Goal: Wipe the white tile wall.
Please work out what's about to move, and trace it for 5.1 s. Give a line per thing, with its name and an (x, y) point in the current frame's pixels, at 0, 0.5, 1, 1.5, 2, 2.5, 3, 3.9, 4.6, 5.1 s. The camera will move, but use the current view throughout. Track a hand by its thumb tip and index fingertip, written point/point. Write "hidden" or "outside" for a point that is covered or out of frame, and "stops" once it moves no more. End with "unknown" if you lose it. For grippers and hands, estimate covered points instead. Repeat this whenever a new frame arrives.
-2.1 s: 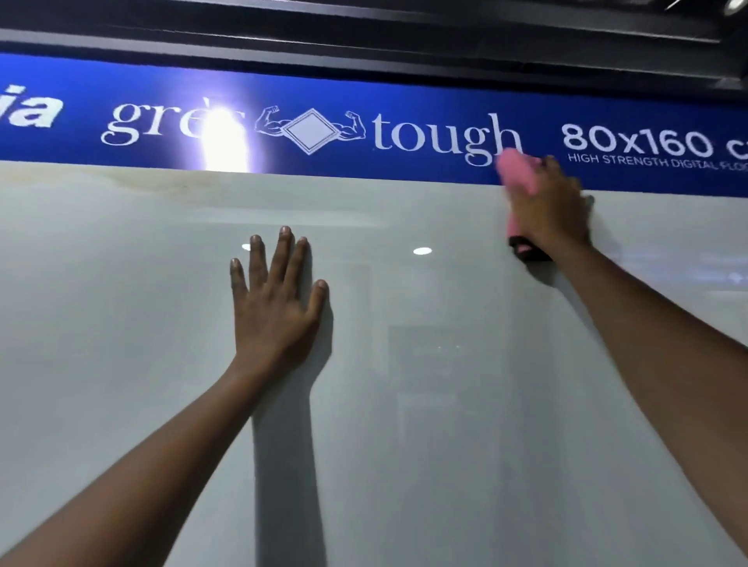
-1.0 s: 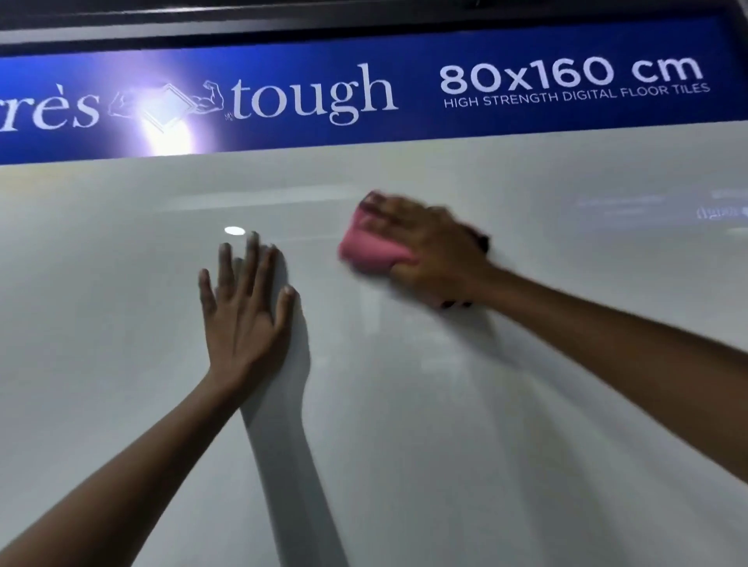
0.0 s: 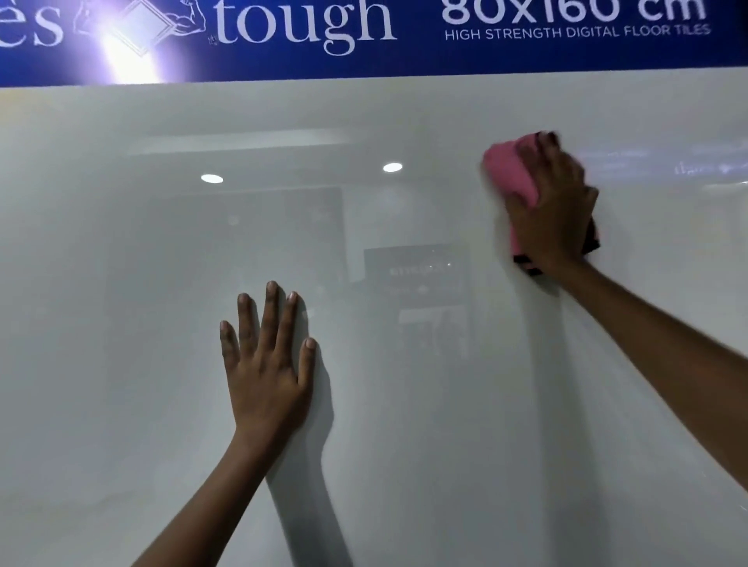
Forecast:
pink cloth with black trim: (535, 201) (492, 323) outside (447, 548) (575, 451) outside outside outside (467, 478) (587, 190)
left hand: (305, 340)/(285, 294) (320, 470)/(301, 421) (310, 484)/(289, 433) outside/(281, 529) outside outside outside/(393, 563) (376, 494)/(358, 446) (363, 406)/(339, 358) (359, 302)/(334, 255)
right hand: (498, 211)/(512, 157) (474, 338)/(468, 286) outside/(349, 539) outside/(411, 508) (553, 462)/(558, 404) outside outside outside (460, 486)/(434, 449) (577, 171)/(592, 139)

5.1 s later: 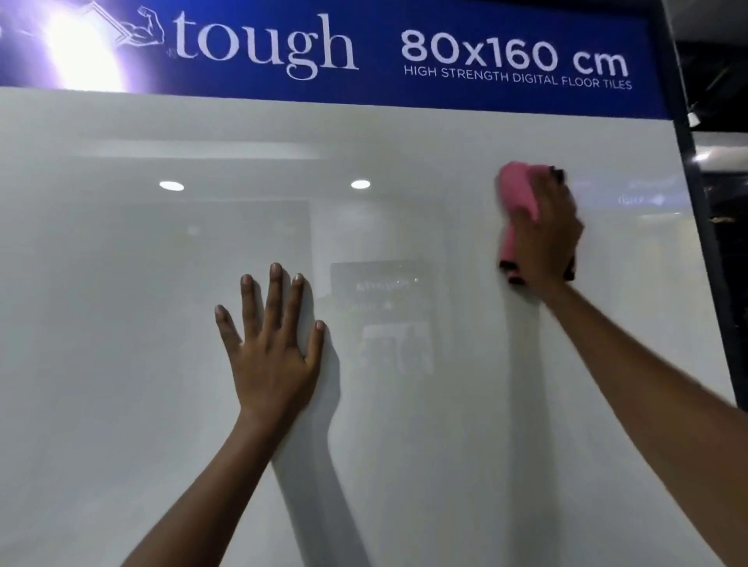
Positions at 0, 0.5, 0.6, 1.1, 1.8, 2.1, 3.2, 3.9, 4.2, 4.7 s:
pink cloth with black trim: (531, 221) (481, 195) (523, 167) (483, 138) (601, 141) (486, 236) (600, 237) (617, 274) (538, 556) (610, 381)
left hand: (315, 323)/(291, 275) (332, 211)/(310, 164) (332, 210)/(308, 165) (336, 215)/(300, 168) (430, 230)/(397, 190) (428, 228)/(395, 191) (442, 355)/(426, 310) (440, 450)/(423, 403) (441, 449)/(426, 401) (438, 552)/(424, 500)
right hand: (521, 204)/(534, 175) (470, 187)/(470, 151) (511, 149)/(524, 119) (479, 121)/(488, 87) (587, 121)/(600, 95) (480, 246)/(450, 209) (583, 239)/(584, 193) (590, 292)/(585, 250) outside/(491, 561) (588, 425)/(579, 368)

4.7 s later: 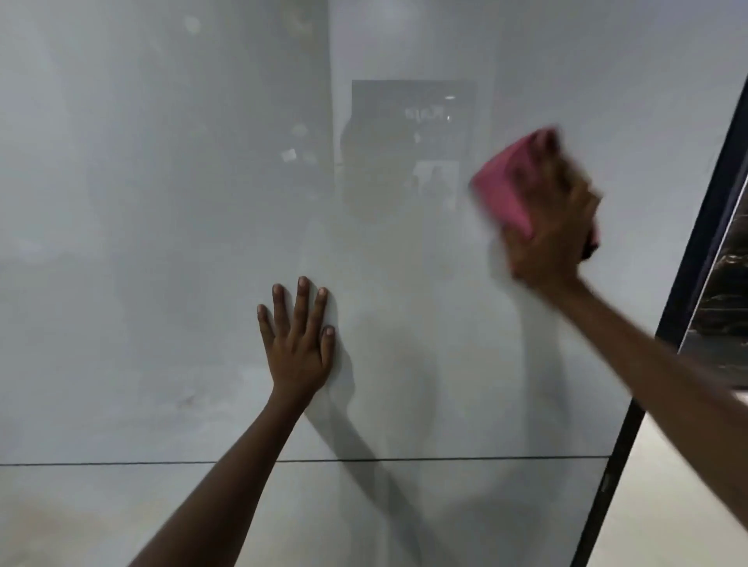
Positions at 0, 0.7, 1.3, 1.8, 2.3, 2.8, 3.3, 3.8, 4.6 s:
pink cloth with black trim: (531, 195) (519, 278) (634, 206) (518, 414) (557, 467) (691, 192) (689, 124) (543, 250) outside
left hand: (326, 322)/(316, 283) (344, 354)/(334, 318) (413, 346)/(410, 309) (420, 356)/(412, 319) (448, 364)/(443, 329) (442, 281)/(424, 240) (428, 229)/(408, 184) (446, 189)/(430, 135) outside
right hand: (491, 239)/(501, 179) (500, 283)/(537, 242) (618, 204)/(656, 151) (513, 410)/(491, 390) (554, 485)/(520, 462) (649, 219)/(700, 158) (690, 130)/(744, 52) (541, 236)/(531, 192) outside

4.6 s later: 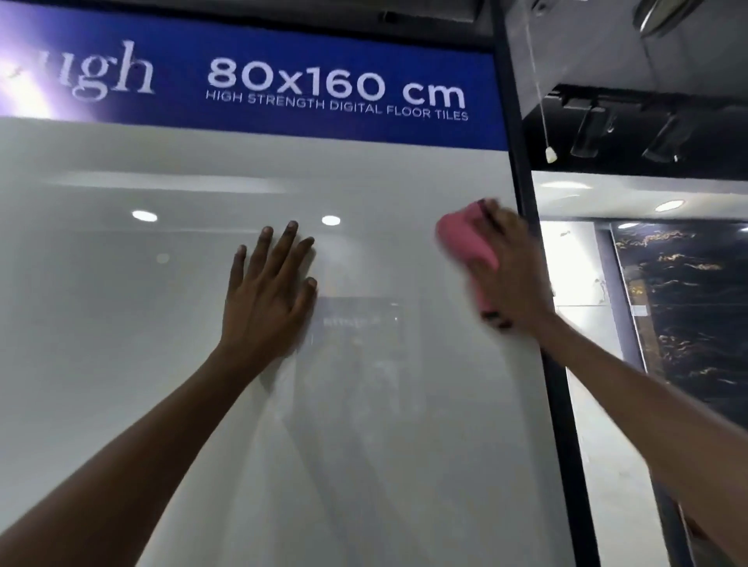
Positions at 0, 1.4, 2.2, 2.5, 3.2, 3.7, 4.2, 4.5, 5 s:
pink cloth with black trim: (482, 257) (396, 481) hidden hidden hidden hidden outside hidden hidden
left hand: (309, 282)/(302, 240) (267, 531)/(261, 481) unknown
right hand: (480, 248)/(484, 211) (371, 480)/(379, 421) unknown

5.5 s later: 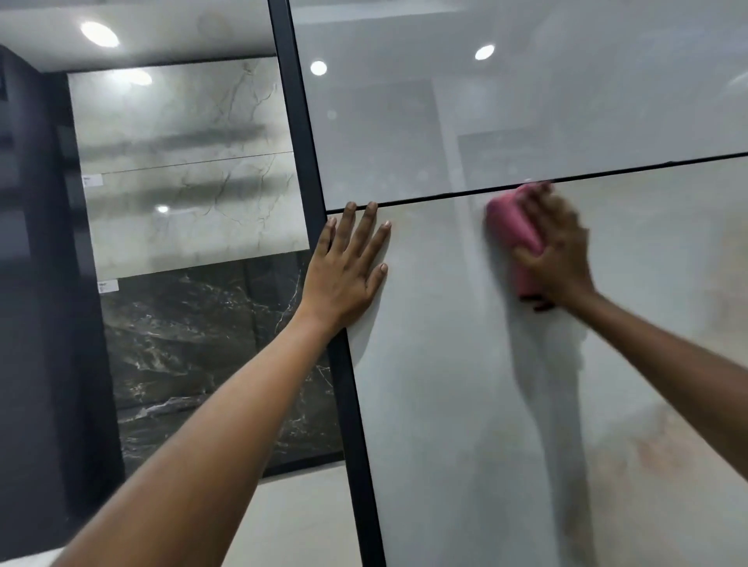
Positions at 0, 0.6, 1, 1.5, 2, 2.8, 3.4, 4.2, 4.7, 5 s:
pink cloth with black trim: (526, 242) (489, 353) (419, 536) (576, 365) (543, 457) (599, 476) outside outside outside (603, 482)
left hand: (378, 258)/(379, 217) (403, 334)/(401, 287) (400, 331)/(397, 286) (412, 401)/(407, 357) (428, 473)/(417, 423) outside/(437, 520) outside/(444, 559) outside/(432, 529) (444, 527)/(416, 486) (440, 527)/(411, 484)
right hand: (518, 245)/(521, 193) (478, 373)/(463, 323) (414, 563)/(377, 517) (541, 401)/(557, 357) (534, 468)/(525, 418) (588, 486)/(586, 436) outside outside/(553, 559) outside (595, 496)/(586, 457)

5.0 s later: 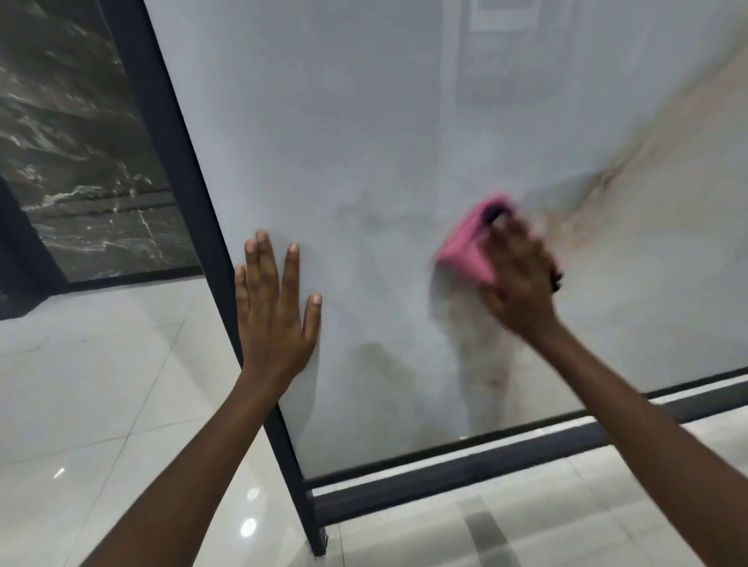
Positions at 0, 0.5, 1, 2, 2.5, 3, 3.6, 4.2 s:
pink cloth with black trim: (493, 249) (379, 379) (491, 66) (400, 73) outside outside outside outside
left hand: (309, 282)/(274, 236) (311, 266)/(276, 218) (280, 164)/(238, 102) outside outside outside outside (381, 149)/(360, 88)
right hand: (482, 264)/(484, 222) (385, 373)/(347, 365) (473, 89)/(494, 20) (400, 108)/(353, 55) outside outside outside (667, 8)/outside

